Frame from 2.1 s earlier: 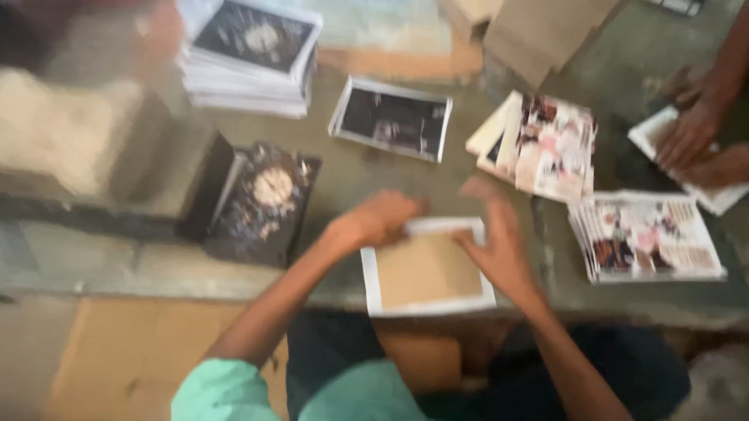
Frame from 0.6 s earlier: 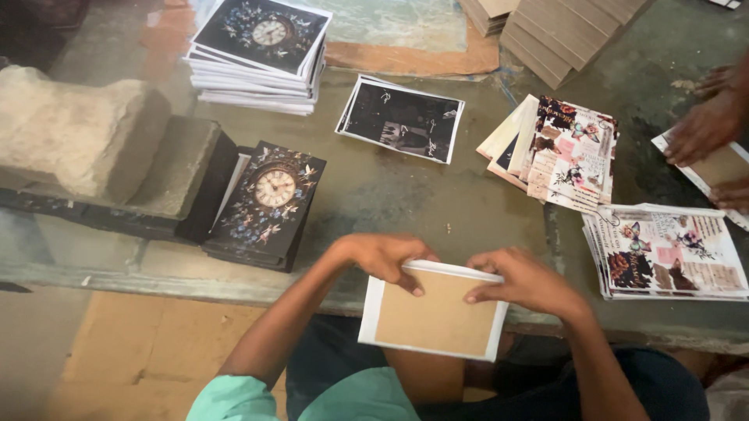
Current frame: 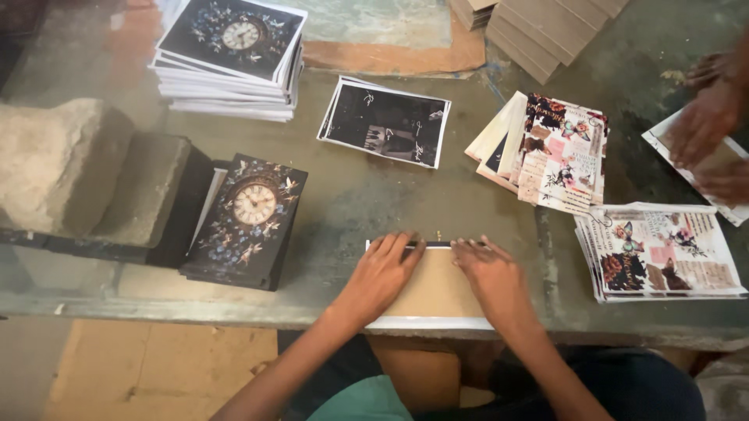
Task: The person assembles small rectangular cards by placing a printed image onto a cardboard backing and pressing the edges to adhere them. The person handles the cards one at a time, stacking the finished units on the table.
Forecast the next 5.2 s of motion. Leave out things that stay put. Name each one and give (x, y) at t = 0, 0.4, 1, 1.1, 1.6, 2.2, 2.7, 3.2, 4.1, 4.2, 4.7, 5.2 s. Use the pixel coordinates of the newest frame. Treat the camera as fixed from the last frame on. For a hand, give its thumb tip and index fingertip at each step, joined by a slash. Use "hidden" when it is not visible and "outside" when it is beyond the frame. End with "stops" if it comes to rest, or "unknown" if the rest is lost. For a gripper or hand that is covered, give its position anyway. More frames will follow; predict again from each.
cardboard card with dark floral print: (431, 285) (429, 284) (431, 288) (430, 288) (427, 292) (449, 274) (429, 275) (423, 302) (429, 283) (421, 292) (419, 311) (418, 317)
left hand: (403, 266)/(420, 239) (403, 272)/(419, 251) (405, 278)/(417, 260) (418, 281)/(418, 263) (391, 279)/(373, 244) (410, 286)/(407, 271) (400, 268)/(424, 242) (391, 299)/(405, 274) (404, 284)/(399, 281) (401, 273)/(395, 263) (390, 256)/(406, 275) (401, 268)/(409, 271)
right hand: (456, 262)/(456, 246) (434, 276)/(433, 241) (427, 296)/(463, 242) (430, 296)/(476, 242) (423, 310)/(466, 253) (461, 294)/(454, 276) (461, 276)/(463, 247) (448, 292)/(442, 279) (463, 280)/(502, 235) (456, 286)/(468, 250) (457, 264)/(444, 270) (447, 275)/(440, 266)

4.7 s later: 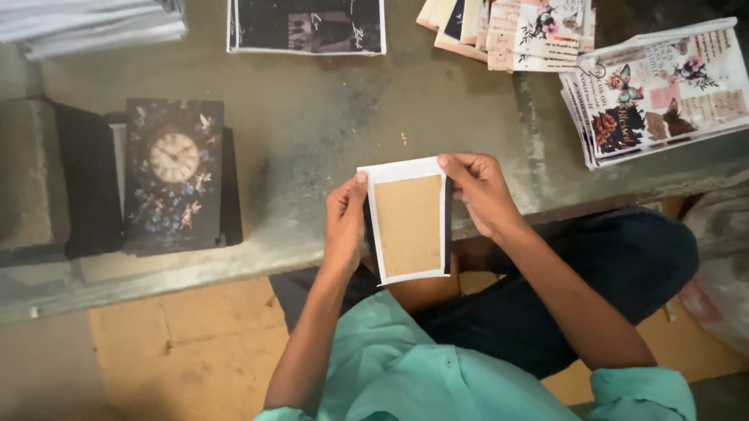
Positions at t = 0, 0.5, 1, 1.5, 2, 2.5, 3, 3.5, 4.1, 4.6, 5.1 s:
cardboard card with dark floral print: (408, 222) (408, 228) (400, 239) (400, 243) (388, 247) (384, 252) (393, 233) (399, 230) (435, 204) (425, 221) (424, 220)
left hand: (361, 171)/(386, 186) (377, 182)/(388, 182) (390, 201)/(389, 160) (381, 207)/(383, 199) (402, 161)/(420, 137) (460, 168)/(487, 147) (403, 179)/(386, 175) (397, 172)/(382, 174) (386, 191)/(384, 204) (368, 173)/(388, 189) (378, 172)/(397, 193)
right hand: (442, 159)/(429, 169) (433, 175)/(423, 165) (428, 182)/(423, 171) (403, 236)/(389, 181) (395, 240)/(408, 193) (391, 238)/(465, 167) (407, 234)/(458, 142) (411, 246)/(458, 150) (452, 192)/(443, 180) (468, 157)/(452, 158) (462, 163)/(454, 154)

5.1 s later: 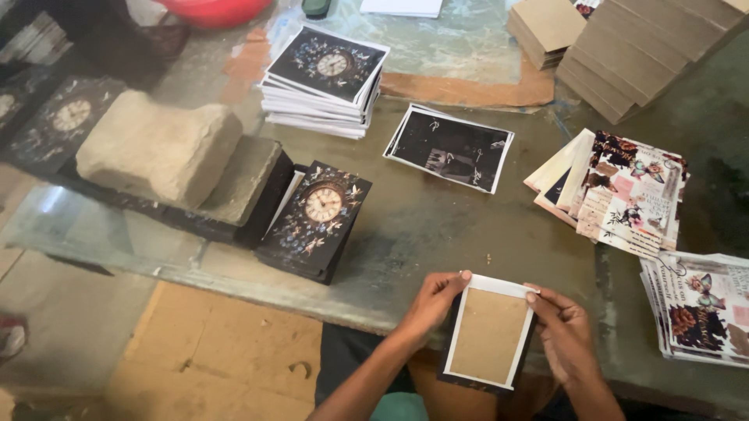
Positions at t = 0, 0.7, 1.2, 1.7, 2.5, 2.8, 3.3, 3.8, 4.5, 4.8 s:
cardboard card with dark floral print: (488, 333) (491, 323) (459, 343) (456, 351) (442, 340) (438, 335) (442, 336) (452, 329) (320, 249) (310, 253)
left hand: (467, 274)/(474, 298) (462, 284)/(474, 275) (446, 309)/(456, 270) (448, 297)/(454, 290) (500, 223)/(510, 201) (529, 271)/(543, 243) (488, 270)/(502, 256) (482, 281)/(455, 280) (310, 270)/(293, 245) (419, 232)/(422, 217)
right hand: (533, 298)/(527, 289) (529, 284)/(523, 272) (491, 302)/(496, 291) (463, 346)/(471, 283) (456, 348)/(525, 287) (454, 344)/(540, 292) (451, 361)/(516, 294) (451, 368)/(505, 298) (479, 339)/(520, 299) (484, 343)/(521, 308)

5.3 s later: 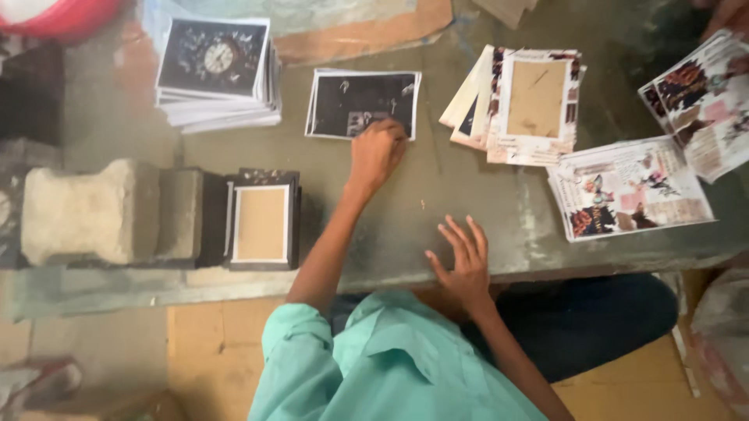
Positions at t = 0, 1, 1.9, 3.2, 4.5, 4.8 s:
cardboard card with black piano print: (365, 105) (375, 160) (419, 239) (359, 198) (355, 195) (360, 203)
left hand: (404, 139)/(402, 136) (375, 154)/(375, 153) (356, 187)/(356, 181) (355, 203)/(363, 175) (379, 210)/(351, 170) (361, 207)/(337, 180)
right hand: (429, 246)/(443, 222) (427, 225)/(466, 184) (461, 262)/(466, 249) (402, 187)/(392, 173) (379, 212)/(376, 164) (403, 220)/(430, 170)

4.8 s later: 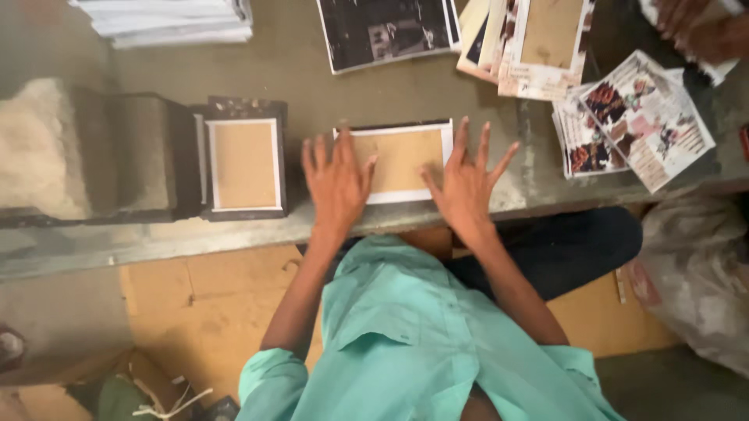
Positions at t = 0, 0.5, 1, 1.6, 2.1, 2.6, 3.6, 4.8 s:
cardboard card with black piano print: (394, 163) (419, 171) (431, 175) (416, 178) (412, 189) (408, 180) (399, 156) (415, 163)
left hand: (373, 161)/(349, 128) (411, 146)/(399, 130) (394, 161)/(396, 145) (384, 171)/(399, 152) (385, 187)/(391, 160) (385, 170)/(397, 148) (384, 159)/(390, 143) (386, 131)/(398, 139)
right hand: (417, 177)/(456, 124) (410, 193)/(473, 138) (454, 181)/(453, 161) (435, 173)/(439, 145) (445, 162)/(451, 140) (448, 154)/(446, 143) (401, 175)/(418, 123) (437, 137)/(437, 121)

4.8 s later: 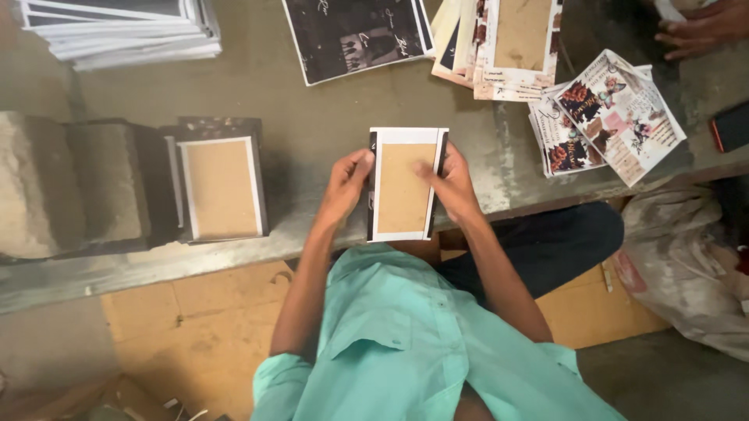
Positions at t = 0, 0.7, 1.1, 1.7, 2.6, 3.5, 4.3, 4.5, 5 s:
cardboard card with black piano print: (404, 185) (394, 183) (395, 193) (398, 197) (388, 197) (409, 133) (400, 186) (400, 192) (397, 219)
left hand: (373, 158)/(385, 162) (357, 132)/(376, 142) (367, 145)/(369, 139) (385, 178)/(385, 164) (398, 72)/(395, 37) (367, 180)/(366, 168) (362, 150)/(373, 160) (364, 154)/(371, 159) (367, 177)/(368, 169)
right hand: (425, 158)/(425, 139) (416, 139)/(412, 135) (410, 152)/(407, 134) (395, 197)/(393, 140) (385, 191)/(452, 142) (436, 169)/(466, 138) (442, 153)/(434, 156) (437, 159)/(432, 159) (422, 184)/(420, 170)

